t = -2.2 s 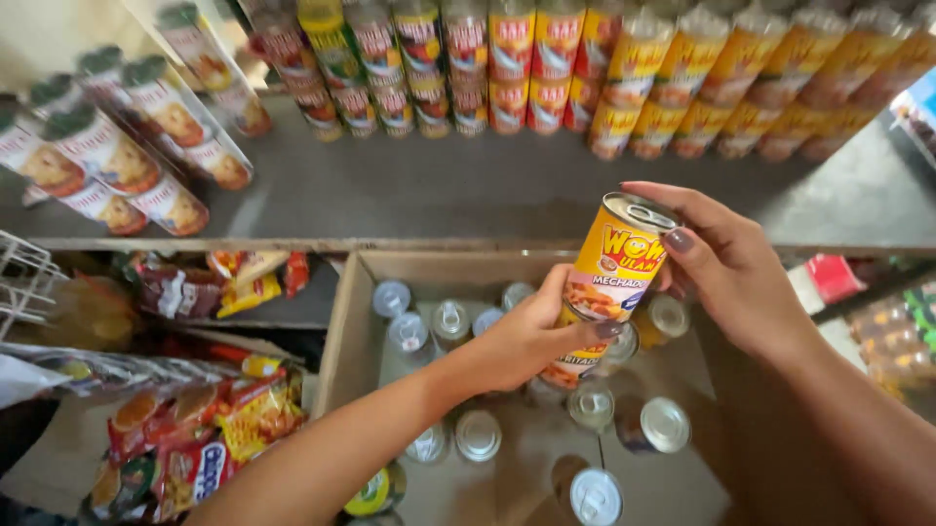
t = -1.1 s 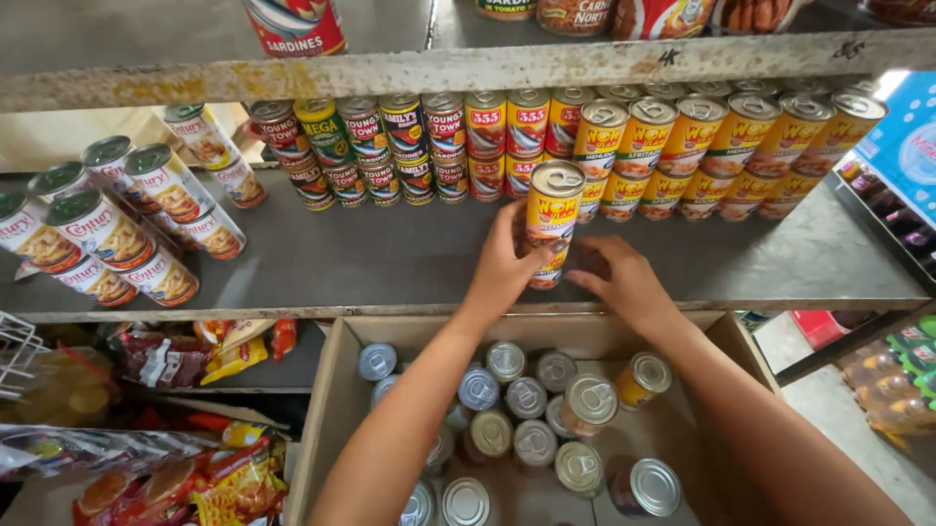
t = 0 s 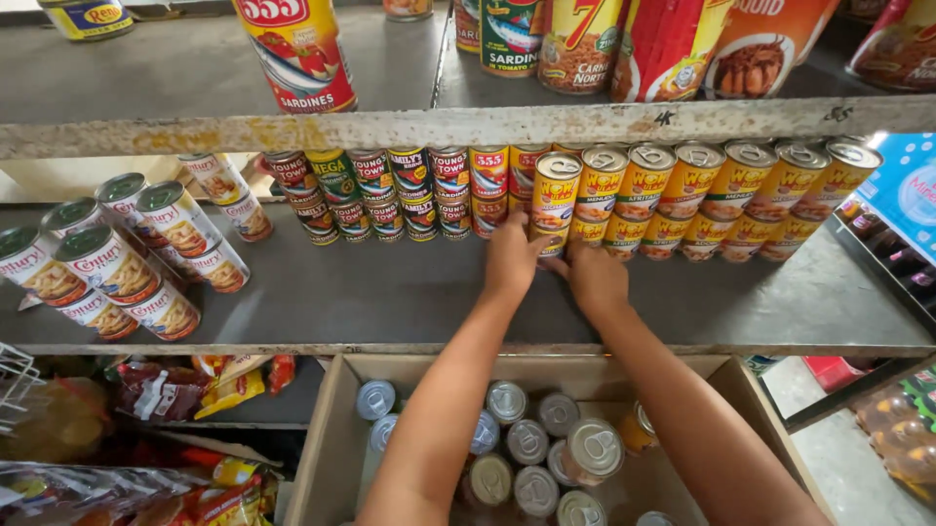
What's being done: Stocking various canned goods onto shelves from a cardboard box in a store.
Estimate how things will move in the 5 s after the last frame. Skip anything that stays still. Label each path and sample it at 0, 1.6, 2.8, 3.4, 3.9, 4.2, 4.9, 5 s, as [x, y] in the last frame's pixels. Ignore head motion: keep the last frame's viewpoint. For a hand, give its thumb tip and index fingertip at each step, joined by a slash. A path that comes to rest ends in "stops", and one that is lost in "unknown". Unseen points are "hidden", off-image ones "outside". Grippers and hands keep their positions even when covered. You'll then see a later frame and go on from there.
large red 555 sardines can: [297, 50] outside hidden hidden hidden hidden hidden hidden
yellow Wow Ulam menudo can: hidden hidden [613, 261] [578, 405] [585, 389] [590, 385] [585, 382] [586, 376]
yellow Wow Ulam mechado can: [592, 451] [592, 451] [592, 451] [574, 449] [574, 470] [571, 473] [566, 460] [565, 455]
left hand: [551, 237]/[528, 220] [282, 43]/outside [310, 167]/[201, 128] [574, 484]/[564, 407] [572, 474]/[565, 440] [569, 469]/[570, 435] [564, 457]/[564, 409] [565, 453]/[564, 402]
right hand: [543, 260]/[573, 255] [357, 22]/outside [631, 284]/[637, 170] [575, 428]/[580, 354] [597, 393]/[586, 363] [611, 380]/[595, 364] [613, 377]/[590, 363] [613, 373]/[591, 357]

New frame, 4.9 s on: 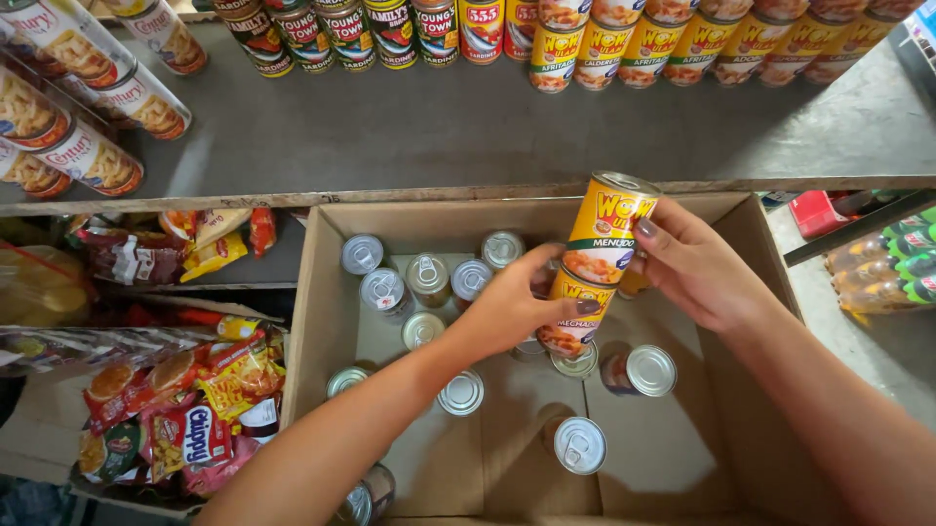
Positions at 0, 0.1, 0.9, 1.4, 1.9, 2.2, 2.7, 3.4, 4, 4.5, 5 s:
yellow Wow Ulam menudo can: [610, 228] [612, 222] [537, 17] [512, 59] [509, 42] [515, 1] outside hidden hidden hidden hidden
yellow Wow Ulam mechado can: [576, 311] [576, 307] [520, 106] [508, 137] [506, 123] [510, 83] [502, 68] hidden hidden hidden hidden
green Young's Town sardines can: [573, 359] [573, 359] [573, 359] [573, 359] [573, 359] [573, 359] [573, 359] [573, 359] [548, 405] [505, 285] [472, 234]
green Young's Town sardines can: [565, 310] [565, 310] [565, 310] [565, 310] [565, 310] [565, 310] [565, 310] [565, 310] [565, 310] [568, 310] [617, 279]
yellow-orange can with plain lid: [642, 277] [642, 277] [642, 277] [642, 277] [642, 277] [642, 277] [642, 277] [633, 267] [632, 308] [650, 302] [650, 302]
left hand: [585, 307]/[583, 259] [586, 303]/[583, 252] [514, 121]/[511, 41] [510, 142]/[498, 84] [511, 113]/[484, 75] [512, 77]/[484, 41] [509, 63]/[476, 28] [572, 290]/[584, 246] [532, 389]/[554, 375] [496, 303]/[522, 244] [459, 200]/[482, 157]
right hand: [646, 219]/[617, 207] [646, 215]/[618, 200] [548, 73]/outside [528, 124]/[527, 71] [518, 138]/[527, 131] [506, 126]/[521, 111] [545, 146]/[552, 124] [645, 285]/[654, 242] [638, 315]/[652, 275] [572, 344]/[589, 291] [657, 276]/[623, 244]

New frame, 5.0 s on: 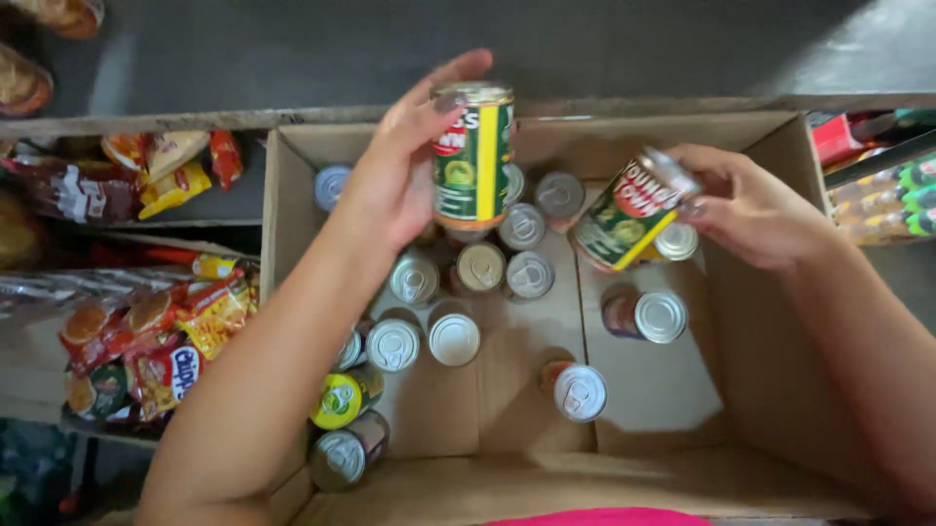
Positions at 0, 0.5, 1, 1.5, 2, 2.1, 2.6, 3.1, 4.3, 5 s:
green Young's Town sardines can: [472, 161] [540, 203] [541, 213] [585, 269] [583, 274] [586, 273] [589, 283] [590, 275] [478, 30] [454, 55]
green Young's Town sardines can: [632, 210] [687, 163] [704, 142] [702, 141] [667, 163] [669, 163] [667, 172] [670, 167] outside outside
left hand: [459, 117]/[486, 60] [529, 158]/[565, 168] [525, 145]/[587, 172] [579, 215]/[604, 209] [588, 215]/[617, 209] [589, 216]/[613, 206] [600, 225]/[620, 217] [625, 240]/[638, 217] [490, 27]/outside [470, 45]/outside
right hand: [689, 208]/[648, 170] [760, 122]/[671, 113] [799, 103]/[696, 78] [807, 122]/[712, 80] [746, 141]/[671, 102] [730, 151]/[671, 106] [723, 165]/[694, 115] [733, 164]/[709, 113] outside outside

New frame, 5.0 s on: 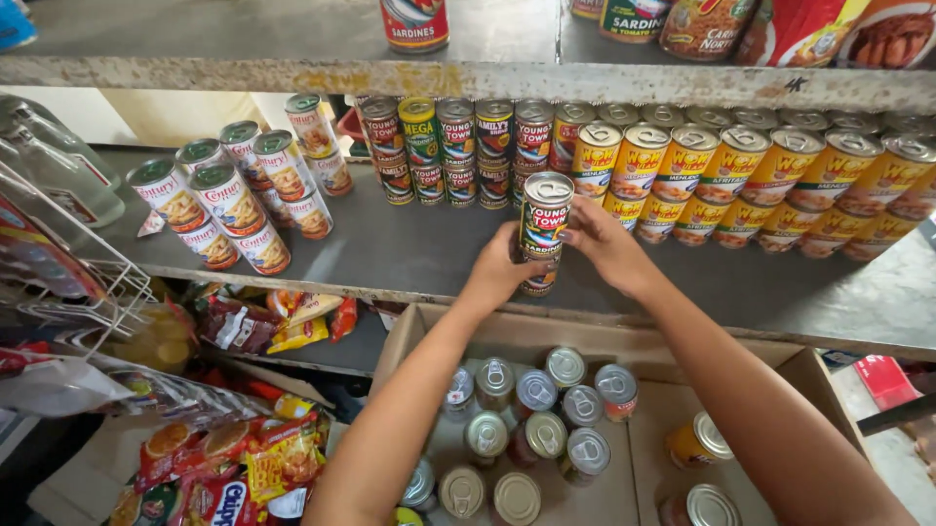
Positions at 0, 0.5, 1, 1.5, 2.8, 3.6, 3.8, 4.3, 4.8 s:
green Young's Town sardines can: [538, 269] [540, 266] [545, 212] [549, 215] hidden [554, 219] stops
green Young's Town sardines can: [546, 213] [547, 213] [551, 162] [555, 166] hidden hidden hidden hidden hidden
green Young's Town sardines can: [582, 406] [582, 406] [582, 406] [582, 406] [572, 358] [548, 333] [575, 370] [612, 438] [611, 437]
green Young's Town sardines can: [585, 453] [585, 453] [585, 453] [585, 453] [585, 453] [655, 370] [695, 344] [676, 355] [665, 355]
left hand: [551, 266]/[535, 224] [549, 255]/[526, 234] [553, 208]/[526, 183] [562, 230]/[538, 201] [564, 375]/[588, 324] [524, 285]/[557, 270] [568, 321]/[589, 311] [627, 384]/[643, 376] [630, 393]/[646, 378]
right hand: [561, 234]/[554, 201] [550, 284]/[558, 276] [550, 247]/[556, 237] [633, 304]/[636, 291] [631, 415]/[653, 374] [688, 367]/[658, 334] [741, 344]/[705, 311] [735, 344]/[688, 315] [710, 342]/[673, 317]

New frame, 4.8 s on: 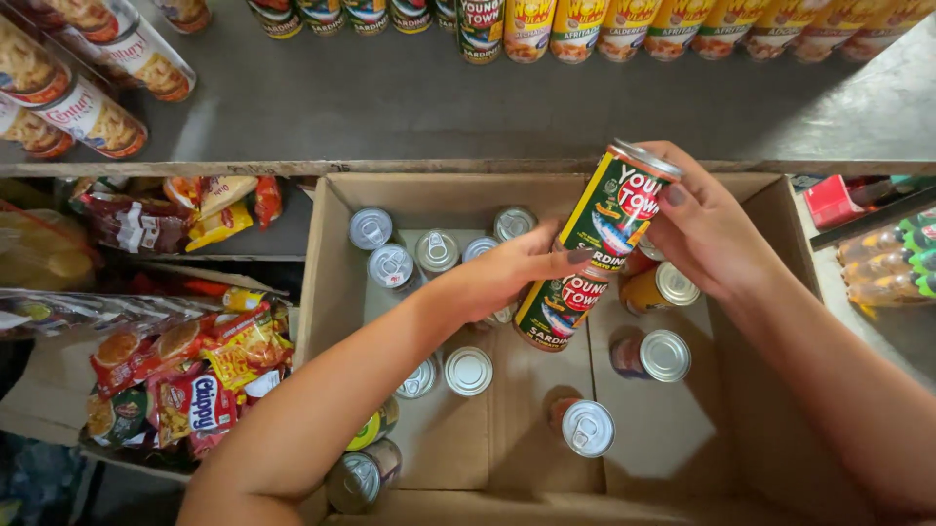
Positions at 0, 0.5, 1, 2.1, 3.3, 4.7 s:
green Young's Town sardines can: [560, 302] [562, 277] [510, 192] [547, 194] [394, 13] outside
green Young's Town sardines can: [620, 206] [669, 182] [573, 301] [574, 291] [403, 102] [415, 34]
left hand: [579, 255]/[597, 234] [586, 289]/[587, 203] [489, 169]/[492, 107] [550, 183]/[537, 134] [403, 82]/[371, 29] [425, 35]/[383, 3]
right hand: [674, 184]/[630, 157] [728, 172]/[685, 122] [583, 282]/[554, 267] [596, 249]/[556, 229] [415, 78]/[396, 38] [459, 99]/[443, 54]

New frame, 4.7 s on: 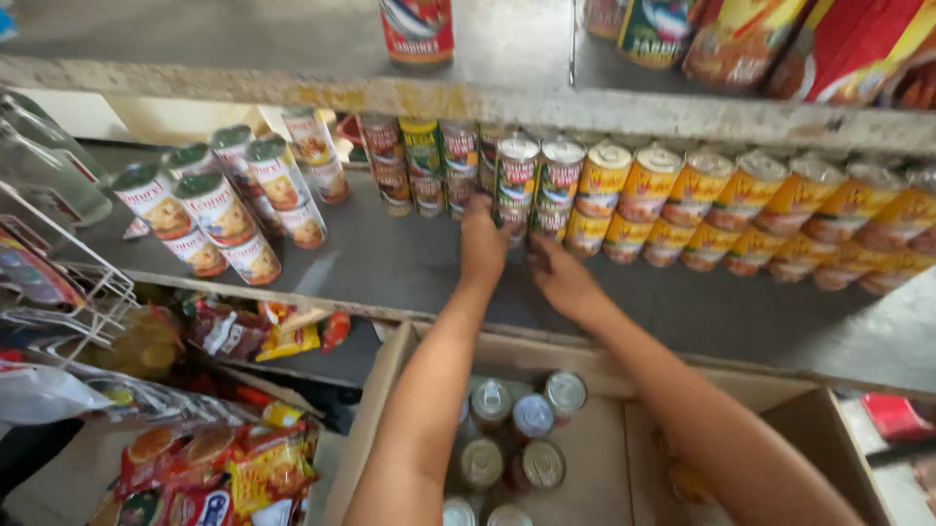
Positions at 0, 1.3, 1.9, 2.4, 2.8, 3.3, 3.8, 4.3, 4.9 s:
green Young's Town sardines can: [512, 224] hidden hidden [537, 239] stops
blue and red corned beef can: [538, 466] [559, 446] [594, 370] [613, 425] [618, 436] [608, 420] [604, 424] [608, 422] [625, 436]
blue and red corned beef can: hidden [658, 490] [775, 400] [740, 417] [726, 407] [726, 410] [743, 399] [734, 398] [739, 404]
left hand: [516, 223]/[490, 201] [535, 464]/[574, 437] [573, 349]/[597, 309] [605, 375]/[629, 392] [618, 395]/[635, 406] [611, 384]/[623, 393] [622, 417]/[621, 397] [628, 439]/[629, 407] [630, 414]/[642, 409]
right hand: [536, 269]/[528, 237] outside/[681, 470] [841, 423]/[796, 375] [789, 377]/[714, 374] [781, 385]/[705, 371] [741, 427]/[739, 382] [769, 413]/[761, 375] [778, 401]/[758, 372] [795, 385]/[753, 371]

